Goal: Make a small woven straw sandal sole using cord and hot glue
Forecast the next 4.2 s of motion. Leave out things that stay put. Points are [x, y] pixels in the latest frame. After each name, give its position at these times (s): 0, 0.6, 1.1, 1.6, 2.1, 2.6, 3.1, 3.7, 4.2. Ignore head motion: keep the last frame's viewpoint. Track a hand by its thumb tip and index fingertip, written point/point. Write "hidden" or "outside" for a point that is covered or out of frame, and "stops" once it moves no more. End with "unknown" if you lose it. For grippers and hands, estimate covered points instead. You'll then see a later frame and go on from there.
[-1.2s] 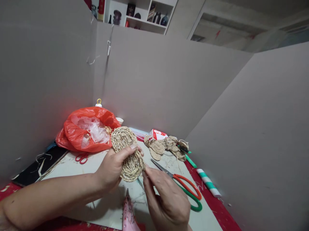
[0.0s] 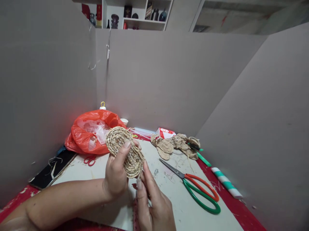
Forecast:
woven straw sandal sole: [125, 151] [118, 151] [127, 147] [152, 140] [149, 171] [145, 177] [144, 178] [138, 169] [135, 163]
braided straw cord: hidden hidden hidden [173, 206] [185, 201] [186, 206] [186, 205] [177, 205] [161, 196]
left hand: [127, 143]/[134, 143] [131, 153]/[131, 146] [140, 153]/[140, 143] [150, 147]/[148, 143] [151, 149]/[161, 170] [151, 155]/[165, 176] [150, 155]/[165, 178] [143, 147]/[158, 162] [137, 140]/[152, 148]
right hand: [141, 185]/[145, 162] [134, 168]/[136, 151] [143, 160]/[141, 146] [175, 146]/[171, 132] [169, 163]/[160, 152] [164, 167]/[157, 152] [162, 168]/[163, 166] [163, 162]/[155, 154] [161, 161]/[155, 153]

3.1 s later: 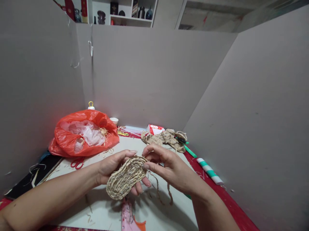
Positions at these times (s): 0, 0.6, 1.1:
woven straw sandal sole: [127, 177] [122, 168] [118, 163]
braided straw cord: [165, 199] [157, 200] [143, 193]
left hand: [134, 153]/[148, 174] [127, 145]/[142, 159] [120, 138]/[135, 146]
right hand: [144, 165]/[145, 162] [146, 159]/[138, 152] [144, 158]/[138, 151]

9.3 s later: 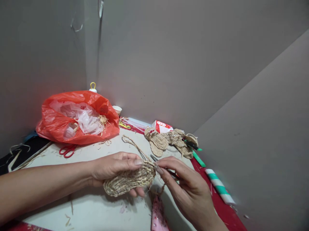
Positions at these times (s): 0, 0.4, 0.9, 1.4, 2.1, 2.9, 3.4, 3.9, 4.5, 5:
woven straw sandal sole: [129, 179] [129, 179] [129, 175] [130, 174] [134, 169] [138, 168] [130, 174] [126, 176] [127, 177] [126, 173]
braided straw cord: [137, 148] [137, 147] [150, 183] [152, 187] [148, 190] [143, 193] [142, 198] [141, 197] [139, 200] [143, 200]
left hand: [144, 164]/[147, 173] [139, 160]/[146, 170] [137, 155]/[147, 164] [134, 153]/[146, 162] [136, 148]/[143, 157] [139, 158]/[138, 141] [146, 170]/[145, 161] [144, 165]/[143, 160] [142, 165]/[148, 168] [141, 163]/[145, 167]
right hand: [159, 168]/[155, 169] [160, 170]/[154, 167] [162, 171]/[157, 166] [157, 173]/[154, 164] [150, 165]/[151, 155] [151, 164]/[153, 153] [146, 166]/[146, 154] [147, 168]/[143, 154] [149, 169]/[143, 166] [148, 163]/[145, 163]

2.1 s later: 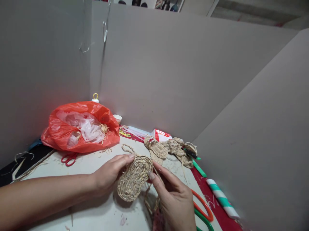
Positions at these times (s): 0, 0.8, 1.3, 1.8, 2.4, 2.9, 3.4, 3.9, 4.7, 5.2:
woven straw sandal sole: [134, 177] [138, 177] [131, 182] [127, 184] [128, 184] [127, 181] [126, 183] [122, 167] [117, 166] [114, 165]
large scissors with orange and green handles: [199, 204] [199, 204] [199, 204] [199, 204] [199, 204] [199, 204] [199, 204] [179, 192] [179, 191] [191, 195]
braided straw cord: [148, 199] [143, 202] [142, 206] [141, 205] [140, 208] [143, 208] [147, 217] [139, 166] [136, 164] [132, 161]
left hand: [136, 156]/[142, 165] [139, 166]/[138, 149] [145, 177]/[145, 169] [143, 172]/[143, 168] [142, 173]/[147, 176] [140, 170]/[145, 174] [139, 169]/[143, 169] [134, 153]/[135, 153] [132, 155]/[135, 151] [129, 157]/[135, 157]
right hand: [150, 173]/[150, 163] [151, 172]/[153, 162] [146, 174]/[146, 163] [147, 177]/[143, 162] [148, 177]/[143, 174] [148, 171]/[145, 172] [144, 173]/[143, 184] [181, 196]/[176, 184] [190, 204]/[183, 197] [188, 207]/[186, 200]

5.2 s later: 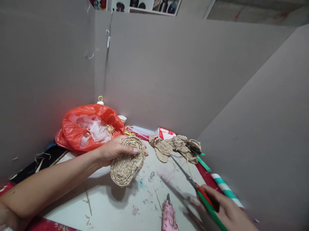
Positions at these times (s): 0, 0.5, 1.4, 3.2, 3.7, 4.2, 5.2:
woven straw sandal sole: [127, 160] [126, 162] [128, 164] [125, 168] [122, 171] [125, 166] [137, 190]
large scissors with orange and green handles: [197, 187] [176, 192] [172, 196] hidden hidden hidden [172, 169]
braided straw cord: [143, 156] [138, 170] [139, 175] [130, 188] [125, 193] [137, 181] [153, 157]
left hand: [140, 153]/[145, 153] [139, 155]/[144, 153] [142, 160]/[147, 157] [138, 171]/[148, 169] [135, 172]/[145, 174] [139, 160]/[145, 157] [155, 188]/[159, 177]
right hand: [195, 198]/[193, 193] [181, 214]/[178, 206] [173, 214]/[181, 214] unknown

